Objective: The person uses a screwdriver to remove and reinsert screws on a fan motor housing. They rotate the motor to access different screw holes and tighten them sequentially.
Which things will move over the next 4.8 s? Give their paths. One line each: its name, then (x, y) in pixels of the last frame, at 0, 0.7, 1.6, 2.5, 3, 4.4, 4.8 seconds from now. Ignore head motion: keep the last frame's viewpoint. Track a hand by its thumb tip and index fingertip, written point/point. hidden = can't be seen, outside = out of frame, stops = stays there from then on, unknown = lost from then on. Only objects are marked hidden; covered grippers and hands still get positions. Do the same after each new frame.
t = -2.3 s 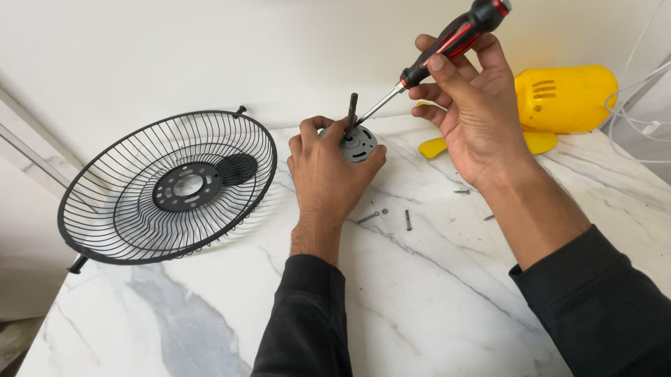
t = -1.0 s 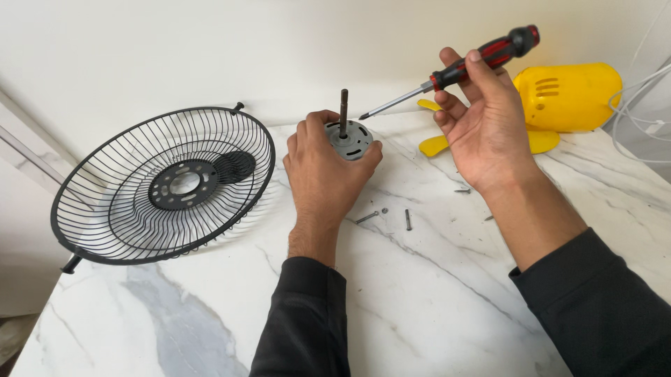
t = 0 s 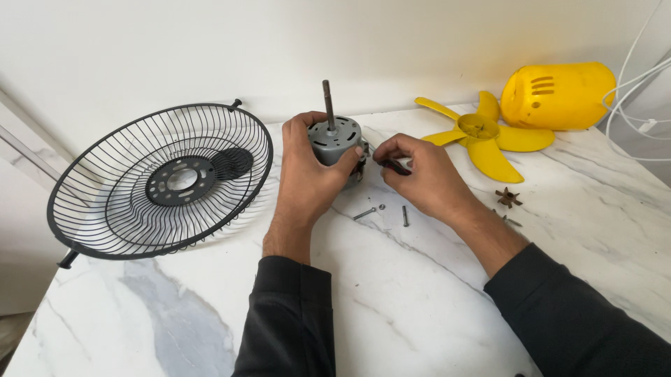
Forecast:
red and black screwdriver: (392, 163) (375, 167) stops
left hand: (360, 150)/(324, 117) (338, 148)/(346, 142) (340, 150)/(333, 143) (339, 158)/(340, 142) (340, 153)/(337, 145) (341, 148)/(340, 147) (346, 149)/(337, 142)
right hand: (382, 175)/(377, 159) (349, 176)/(360, 135) (344, 177)/(355, 133) stops

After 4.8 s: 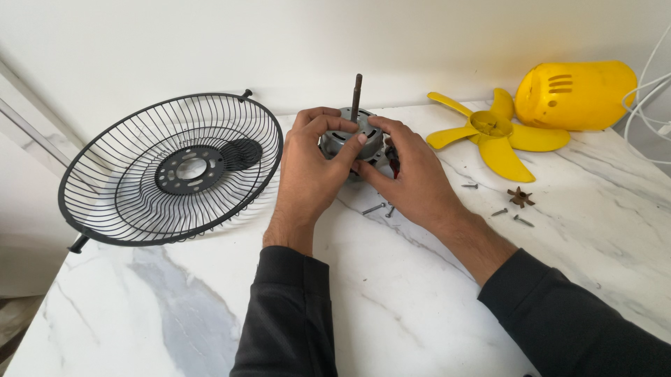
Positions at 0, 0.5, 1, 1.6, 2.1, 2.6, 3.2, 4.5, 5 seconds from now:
red and black screwdriver: (391, 156) (391, 156) (391, 156) (391, 156) (391, 156) (391, 156) (401, 165) (472, 112) (472, 112)
left hand: (362, 139)/(353, 132) (355, 139)/(355, 134) (358, 142)/(356, 137) (359, 142)/(357, 136) (358, 137)/(359, 129) (354, 135)/(349, 128) (341, 126)/(337, 123) (387, 154)/(326, 109) (370, 160)/(324, 97)
right hand: (356, 169)/(372, 122) (353, 170)/(370, 122) (354, 172)/(370, 124) (355, 172)/(374, 127) (365, 157)/(386, 117) (406, 144)/(403, 127) (415, 176)/(384, 172) (500, 89)/(480, 100) (501, 89)/(479, 99)

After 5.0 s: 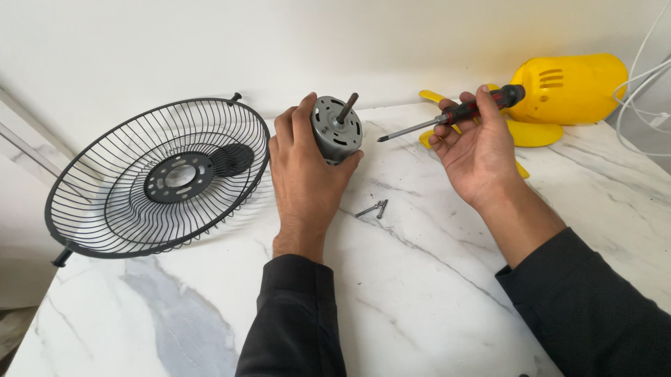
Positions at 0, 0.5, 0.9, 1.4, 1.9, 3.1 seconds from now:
red and black screwdriver: (458, 113) (449, 111) (449, 113) (448, 113) (448, 112) (440, 107)
left hand: (359, 162)/(311, 101) (340, 166)/(331, 99) (344, 169)/(332, 106) (367, 152)/(340, 107) (363, 154)/(342, 109) (361, 152)/(362, 139)
right hand: (486, 89)/(466, 99) (474, 87)/(456, 95) (471, 91)/(456, 99) (469, 91)/(454, 99) (464, 92)/(454, 97) (464, 83)/(452, 67)

